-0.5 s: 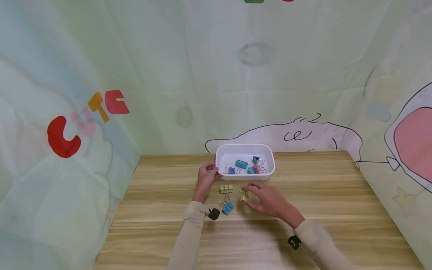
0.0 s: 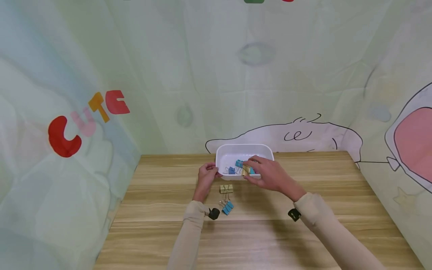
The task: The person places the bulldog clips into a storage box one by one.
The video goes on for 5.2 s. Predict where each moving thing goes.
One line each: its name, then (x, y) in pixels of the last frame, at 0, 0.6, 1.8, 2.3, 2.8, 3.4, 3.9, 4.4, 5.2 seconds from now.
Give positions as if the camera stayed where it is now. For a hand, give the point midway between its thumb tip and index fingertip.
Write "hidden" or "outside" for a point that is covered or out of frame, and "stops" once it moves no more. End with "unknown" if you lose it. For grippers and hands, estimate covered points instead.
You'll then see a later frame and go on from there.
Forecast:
small yellow bulldog clip: (246, 171) (242, 155) (237, 171) stops
blue bulldog clip: (227, 208) (227, 208) (227, 208) (227, 208) (227, 208) (227, 208) (227, 207) (228, 207) (236, 193)
right hand: (235, 171) (232, 155) (228, 151) (226, 162) (224, 181) (218, 204) (216, 207) (217, 207) (224, 192)

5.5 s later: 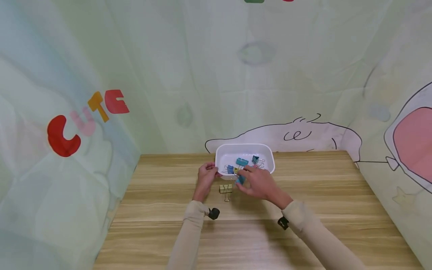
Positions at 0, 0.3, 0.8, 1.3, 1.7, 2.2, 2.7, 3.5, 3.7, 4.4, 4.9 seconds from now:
blue bulldog clip: (241, 179) (246, 165) (250, 156) (253, 157) (251, 161) (250, 166) (248, 171) stops
right hand: (229, 179) (233, 165) (237, 156) (238, 154) (233, 163) (221, 180) (218, 189) (219, 189) (219, 189) stops

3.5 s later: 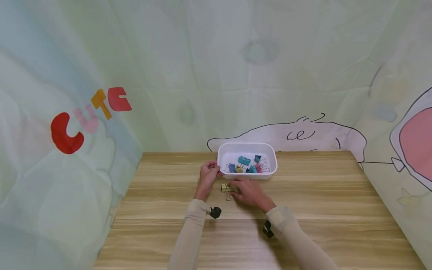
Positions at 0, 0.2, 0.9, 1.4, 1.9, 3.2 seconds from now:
large yellow bulldog clip: (228, 187) (228, 188) (229, 190) (230, 186) (231, 173) (230, 148)
right hand: (221, 188) (221, 188) (223, 191) (225, 188) (226, 174) (225, 149)

